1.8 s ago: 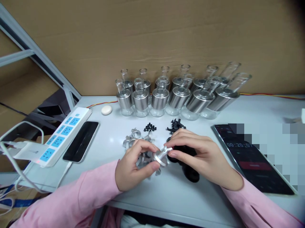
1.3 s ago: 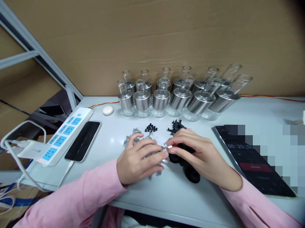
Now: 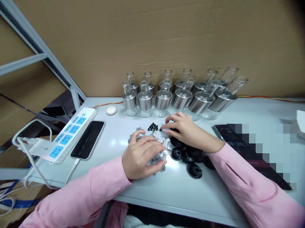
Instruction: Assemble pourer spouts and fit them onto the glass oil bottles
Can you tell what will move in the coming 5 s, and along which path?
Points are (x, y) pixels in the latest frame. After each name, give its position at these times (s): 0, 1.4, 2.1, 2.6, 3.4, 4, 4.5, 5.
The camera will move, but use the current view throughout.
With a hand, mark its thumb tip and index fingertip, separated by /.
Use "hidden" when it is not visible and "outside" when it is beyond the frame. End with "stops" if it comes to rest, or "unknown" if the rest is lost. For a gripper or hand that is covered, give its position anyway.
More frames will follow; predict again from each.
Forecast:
silver metal pourer spout: (165, 144) (169, 144) (169, 143) stops
black spout tip plug: hidden (178, 134) (175, 137) (174, 138) (178, 140) stops
right hand: (164, 131)/(161, 129) (178, 133)/(178, 133) (176, 139)/(178, 140) (174, 141)/(177, 139) (179, 138)/(168, 126) (179, 139)/(177, 130) (178, 137)/(177, 132) (178, 138)/(171, 132)

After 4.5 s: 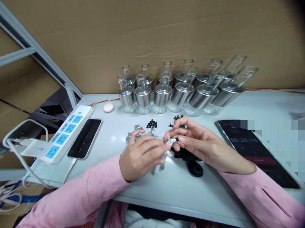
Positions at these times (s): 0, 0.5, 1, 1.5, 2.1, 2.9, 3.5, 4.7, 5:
silver metal pourer spout: (170, 142) (171, 142) (171, 143) (175, 142) (178, 140) (179, 142) (180, 145) (178, 154) (179, 155)
black ribbed rubber stopper: (177, 152) (177, 152) (177, 152) (177, 152) (177, 152) (177, 152) (177, 152) (169, 157) (170, 160)
left hand: (164, 160)/(169, 147) (164, 159)/(168, 146) (165, 160)/(169, 147) (162, 157)/(165, 144) (160, 156)/(165, 147) (160, 156)/(165, 147) (160, 156)/(166, 148) (165, 156)/(168, 150) (167, 158)/(168, 155)
right hand: (178, 136)/(177, 130) (178, 137)/(170, 131) (170, 145)/(162, 138) unknown

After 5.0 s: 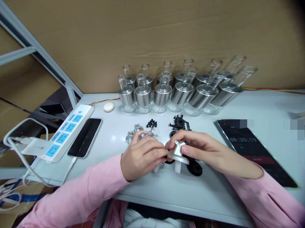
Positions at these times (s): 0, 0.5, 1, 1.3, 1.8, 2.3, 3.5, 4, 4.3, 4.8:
silver metal pourer spout: (179, 154) (180, 154) (180, 150) (180, 146) (182, 142) (182, 144) (181, 140) (179, 136) (179, 136) (176, 139)
black ribbed rubber stopper: (169, 158) (170, 159) (168, 156) (166, 152) (164, 149) (167, 150) (167, 150) (164, 146) (165, 147) (166, 149)
left hand: (166, 157)/(168, 154) (164, 157)/(168, 156) (161, 155)/(166, 153) (160, 152)/(164, 149) (158, 149)/(160, 146) (159, 153)/(164, 149) (161, 152)/(160, 154) (157, 148)/(157, 151) stops
right hand: (177, 147)/(170, 150) (177, 147)/(171, 150) (180, 143)/(172, 146) (180, 139)/(173, 142) (183, 134)/(176, 136) (185, 136)/(175, 138) (184, 133)/(177, 134) (181, 130)/(177, 131) (181, 131)/(176, 132) (177, 134)/(173, 134)

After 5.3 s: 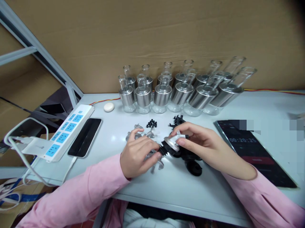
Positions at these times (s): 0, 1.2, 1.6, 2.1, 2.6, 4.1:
silver metal pourer spout: (173, 141) (164, 140) stops
left hand: (159, 151)/(159, 152) (160, 152)/(157, 154) (160, 151)/(158, 153) (161, 154)/(161, 144) (161, 153)/(161, 145) (161, 154)/(163, 142)
right hand: (175, 139)/(173, 138) (169, 148)/(161, 139) (172, 148)/(162, 139) (171, 147)/(163, 139) (171, 145)/(163, 139) (170, 152)/(161, 141)

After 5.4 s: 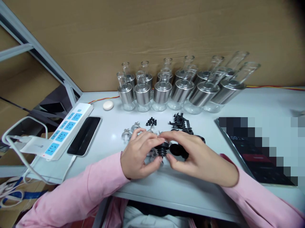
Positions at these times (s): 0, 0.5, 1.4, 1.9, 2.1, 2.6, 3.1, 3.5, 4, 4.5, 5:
silver metal pourer spout: (163, 141) (163, 140) (162, 141) (162, 142) (161, 143) (160, 146) (162, 145) (162, 142) (163, 144) (162, 145) (161, 142)
left hand: (160, 156)/(165, 143) (159, 155)/(163, 140) (160, 155)/(159, 143) (158, 158)/(158, 146) (158, 158)/(158, 149) (157, 158)/(155, 154) (161, 155)/(155, 152) (160, 153)/(160, 146) (163, 155)/(161, 146) (165, 157)/(163, 146) (166, 157)/(164, 143)
right hand: (168, 152)/(158, 139) (170, 151)/(160, 139) (169, 153)/(159, 141) (170, 155)/(159, 143) (170, 156)/(159, 144) (169, 157)/(165, 154) (170, 154)/(163, 148) (164, 156)/(166, 148) (164, 157)/(168, 153) (164, 157)/(168, 153) (164, 152)/(164, 146)

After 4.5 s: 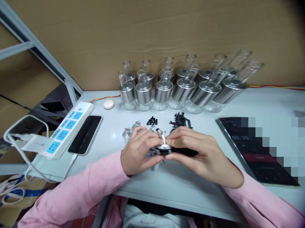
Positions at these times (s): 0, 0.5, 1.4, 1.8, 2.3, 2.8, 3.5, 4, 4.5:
silver metal pourer spout: (163, 144) (162, 141) (161, 145) (162, 146) (163, 146) (163, 148) (165, 149) stops
black spout tip plug: (158, 130) (158, 130) (158, 132) (160, 134) (164, 136) (164, 137) hidden hidden (166, 140)
black ribbed rubber stopper: (164, 151) (163, 147) (159, 153) (158, 154) (158, 153) (159, 153) (160, 153) stops
left hand: (166, 156)/(164, 145) (167, 156)/(165, 142) (161, 156)/(164, 147) (158, 157)/(164, 149) (158, 155)/(164, 150) (159, 155)/(166, 149) (161, 156)/(168, 148) (162, 156)/(168, 148) (164, 157)/(170, 149)
right hand: (165, 156)/(169, 152) (165, 151)/(165, 145) (168, 138)/(165, 137) (164, 130)/(159, 124) (162, 130)/(159, 121) (161, 131)/(162, 134) (162, 128)/(158, 126) (160, 130)/(160, 132) (169, 129)/(169, 131)

